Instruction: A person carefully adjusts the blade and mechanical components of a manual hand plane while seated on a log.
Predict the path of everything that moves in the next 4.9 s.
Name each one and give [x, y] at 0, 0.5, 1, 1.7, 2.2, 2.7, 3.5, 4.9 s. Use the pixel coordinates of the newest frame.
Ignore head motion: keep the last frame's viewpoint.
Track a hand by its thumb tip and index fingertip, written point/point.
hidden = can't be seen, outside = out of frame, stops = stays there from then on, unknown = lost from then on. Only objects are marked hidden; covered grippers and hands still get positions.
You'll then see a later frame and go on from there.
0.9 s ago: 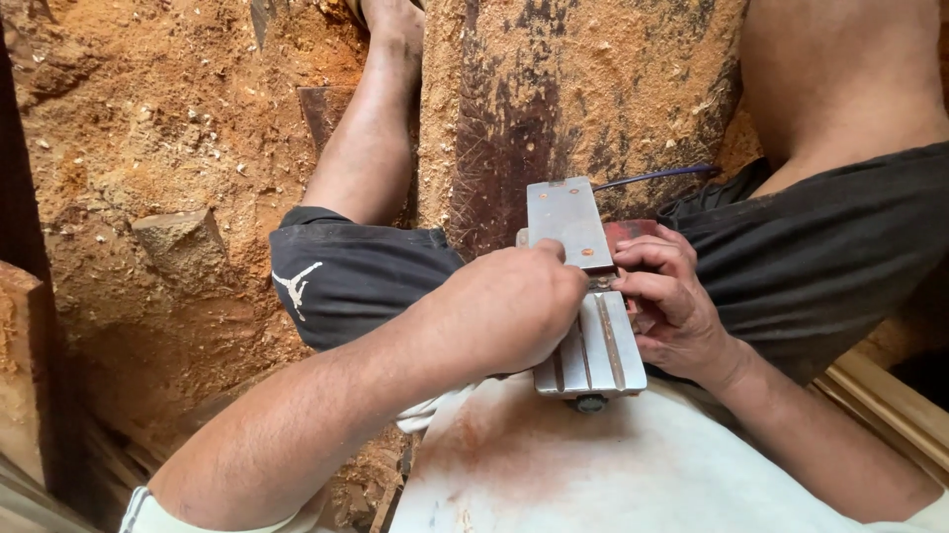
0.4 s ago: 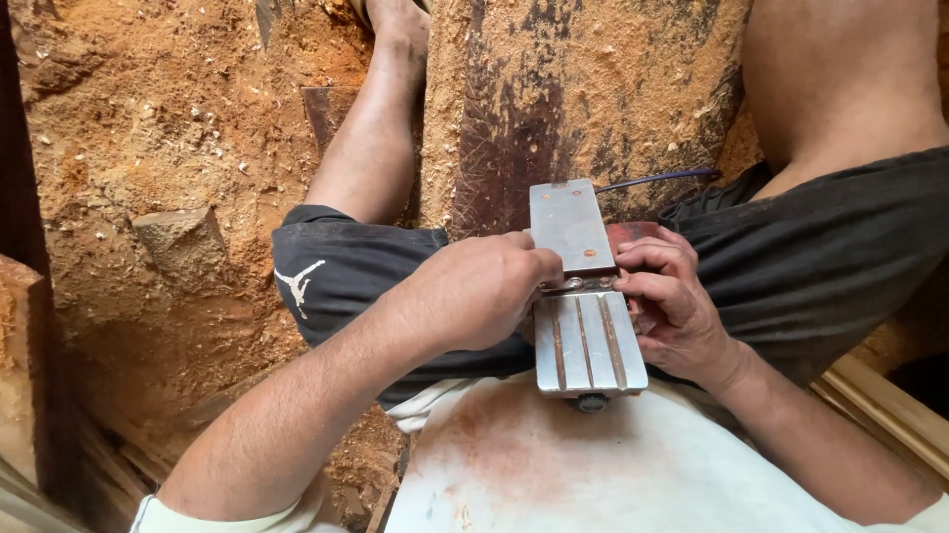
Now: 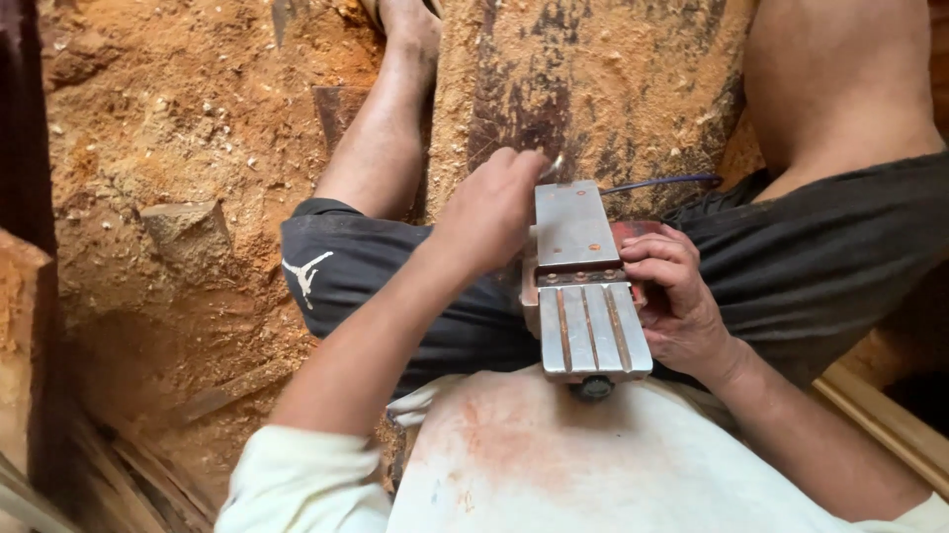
small silver wrench: [552, 166] [559, 125] stops
left hand: [528, 193]/[547, 167] [506, 312]/[509, 274] [504, 304]/[509, 265] [517, 316]/[515, 271] [522, 320]/[520, 275] [523, 321]/[521, 282] [519, 324]/[517, 283] [516, 310]/[513, 267]
right hand: [606, 326]/[625, 269] [602, 307]/[619, 261] [616, 337]/[616, 254] [620, 256]/[621, 251] [572, 268]/[571, 263] [549, 279]/[550, 272] [546, 281]/[545, 273] [617, 249]/[621, 258]

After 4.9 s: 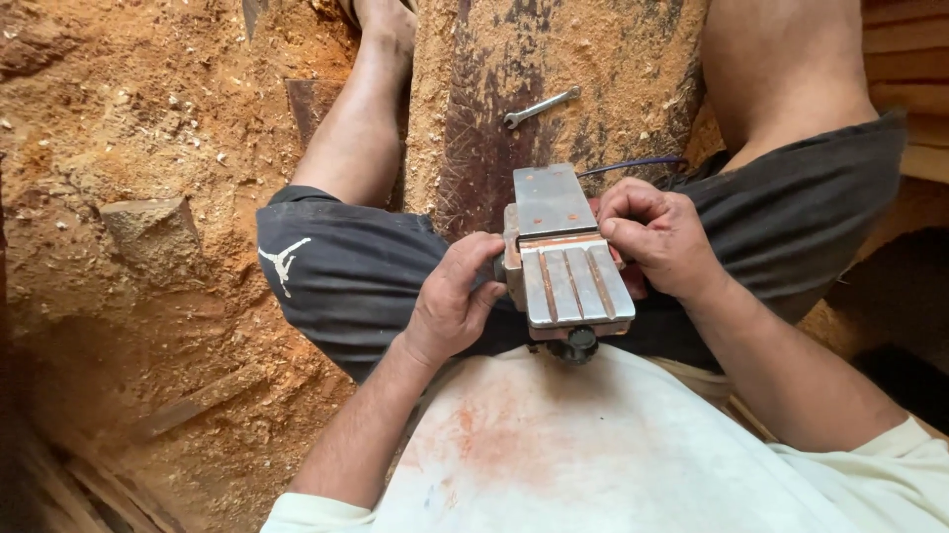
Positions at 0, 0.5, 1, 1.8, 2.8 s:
electric hand planer with metal sole: [564, 255] [568, 253] [566, 250] [568, 240] [564, 225]
left hand: [504, 281]/[500, 238] [507, 280]/[516, 233] [508, 281]/[516, 234] [513, 271]/[519, 221] [497, 256]/[497, 214]
right hand: [599, 222]/[603, 231] [604, 223]/[610, 230] [603, 219]/[607, 225] [602, 209]/[603, 216] [602, 193]/[608, 204]

